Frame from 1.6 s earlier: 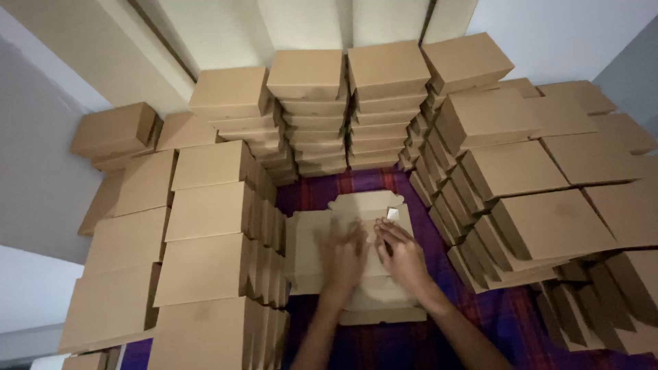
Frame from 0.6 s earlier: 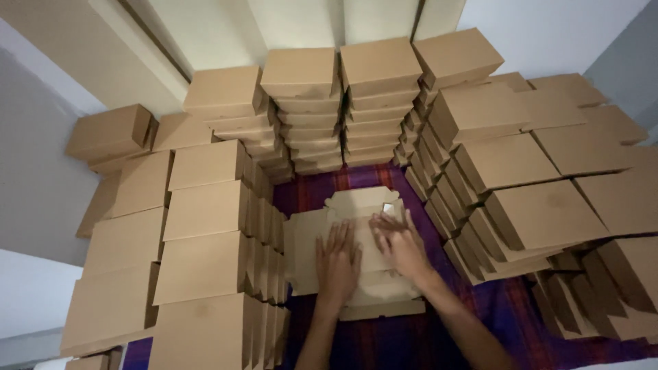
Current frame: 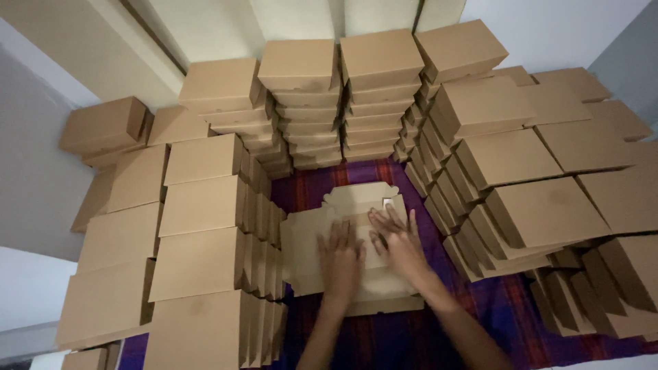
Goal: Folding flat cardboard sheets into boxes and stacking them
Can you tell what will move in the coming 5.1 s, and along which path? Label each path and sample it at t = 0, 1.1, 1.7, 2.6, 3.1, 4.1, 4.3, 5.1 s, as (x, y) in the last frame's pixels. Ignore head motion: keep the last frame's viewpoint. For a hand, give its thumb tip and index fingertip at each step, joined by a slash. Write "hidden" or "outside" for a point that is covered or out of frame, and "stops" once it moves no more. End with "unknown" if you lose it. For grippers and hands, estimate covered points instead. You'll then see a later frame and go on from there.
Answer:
brown die-cut cardboard box blank: (350, 250) (360, 241) (361, 242) (362, 243) (362, 243) (362, 246) (361, 244) (375, 245)
left hand: (364, 244)/(352, 222) (360, 238)/(348, 219) (362, 242)/(353, 222) (362, 246)/(363, 232) (362, 248)/(363, 233) (362, 249)/(361, 236) (361, 244)/(359, 234) (349, 235)/(336, 218)
right hand: (375, 239)/(372, 218) (360, 230)/(356, 206) (364, 229)/(361, 222) (356, 227)/(353, 225) (356, 228)/(355, 226) (355, 228)/(355, 226) (371, 215)/(371, 212) (437, 225)/(428, 219)

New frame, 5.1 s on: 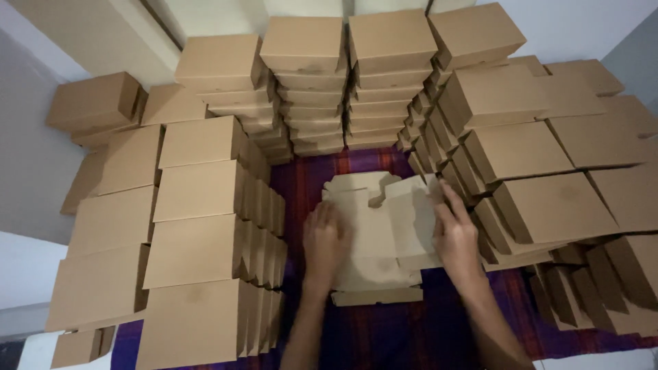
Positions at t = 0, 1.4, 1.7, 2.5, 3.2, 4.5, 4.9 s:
left hand: (349, 222)/(336, 205) (342, 216)/(340, 189) (349, 216)/(347, 211) (353, 225)/(344, 216) (366, 221)/(348, 215) (350, 232)/(346, 217) (350, 233)/(347, 219)
right hand: (441, 215)/(431, 208) (364, 209)/(367, 187) (366, 212)/(362, 206) (369, 231)/(367, 223) (367, 233)/(364, 225) (368, 227)/(367, 220) (388, 229)/(385, 215)

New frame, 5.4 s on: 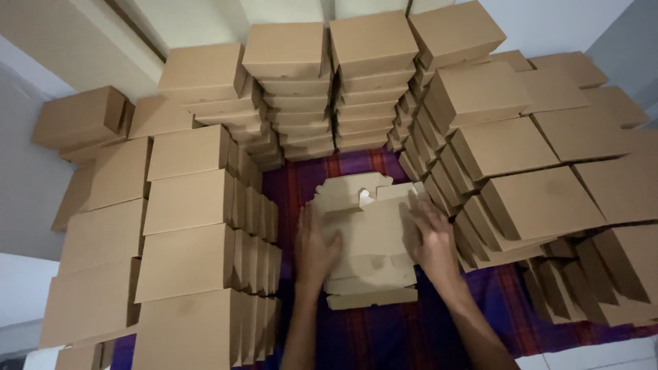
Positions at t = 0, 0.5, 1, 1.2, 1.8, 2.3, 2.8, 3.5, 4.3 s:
left hand: (339, 233)/(314, 202) (338, 229)/(327, 199) (346, 223)/(343, 212) (338, 222)/(334, 213) (334, 225)/(328, 219) stops
right hand: (414, 229)/(408, 208) (427, 215)/(421, 200) (346, 213)/(337, 202) (333, 210)/(327, 205) (329, 213)/(325, 207) (338, 212)/(339, 211) (337, 212)/(338, 208) (331, 216)/(325, 210) (336, 210)/(339, 208)

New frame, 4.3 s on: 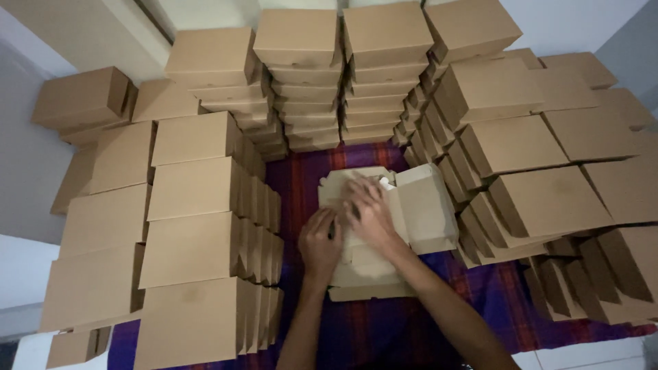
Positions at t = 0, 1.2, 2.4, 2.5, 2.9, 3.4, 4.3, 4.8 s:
brown die-cut cardboard box blank: (381, 227) (356, 204) (366, 194) (378, 194) (375, 193) (374, 191) (361, 184) (354, 182)
left hand: (336, 220)/(335, 213) (329, 201)/(326, 197) (331, 184)/(321, 159) (347, 186)/(335, 156) (355, 175)/(331, 139) (372, 184)/(340, 135) (371, 181)/(367, 185) (346, 180)/(346, 170)
right hand: (343, 200)/(346, 199) (396, 167)/(397, 158) (415, 162)/(421, 128) (418, 158)/(421, 123) (405, 161)/(409, 130) (392, 166)/(411, 128) (360, 202)/(374, 170) (373, 201)/(365, 184)

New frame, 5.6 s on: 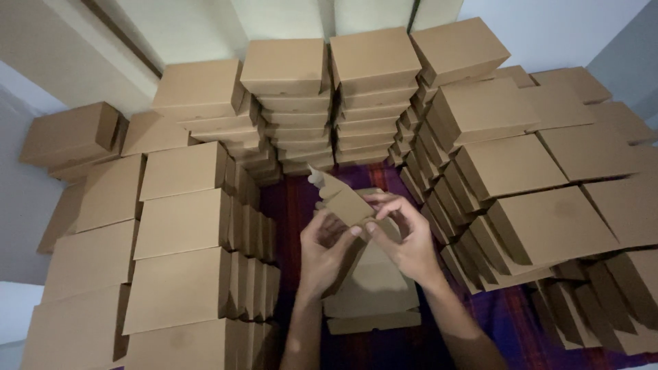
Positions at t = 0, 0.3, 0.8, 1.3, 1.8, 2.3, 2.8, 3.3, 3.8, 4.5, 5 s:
brown die-cut cardboard box blank: (347, 220) (347, 220) (348, 218) (374, 215) (370, 241) (367, 249) (368, 249) (365, 232) (359, 238) (357, 228) (344, 225)
left hand: (363, 229)/(354, 209) (361, 227)/(355, 214) (357, 230)/(350, 204) (381, 245)/(383, 238) (377, 236)/(374, 221) (373, 234)/(371, 232) (374, 237)/(366, 235) (383, 246)/(372, 230) (389, 270)/(398, 251) (353, 214)/(362, 223) (365, 228)/(358, 224)
right hand: (364, 224)/(375, 218) (368, 222)/(379, 221) (371, 221)/(372, 204) (375, 219)/(381, 183) (376, 225)/(373, 201) (372, 230)/(371, 212) (380, 224)/(375, 216) (384, 232)/(381, 213) (391, 221)/(392, 187) (385, 219)/(385, 211) (390, 219)/(390, 212)

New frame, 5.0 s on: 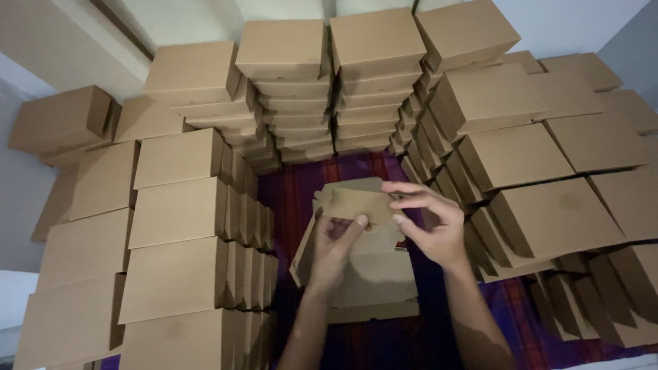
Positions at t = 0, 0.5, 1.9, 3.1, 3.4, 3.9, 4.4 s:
left hand: (364, 221)/(357, 217) (365, 220)/(363, 215) (352, 214)/(348, 208) (355, 206)/(350, 207) (353, 215)/(353, 209) (368, 233)/(362, 215) (375, 250)/(384, 240)
right hand: (390, 212)/(391, 205) (371, 214)/(373, 200) (367, 215)/(375, 191) (363, 210)/(365, 195) (368, 208)/(367, 195) (375, 209)/(375, 192) (374, 205)/(372, 196)

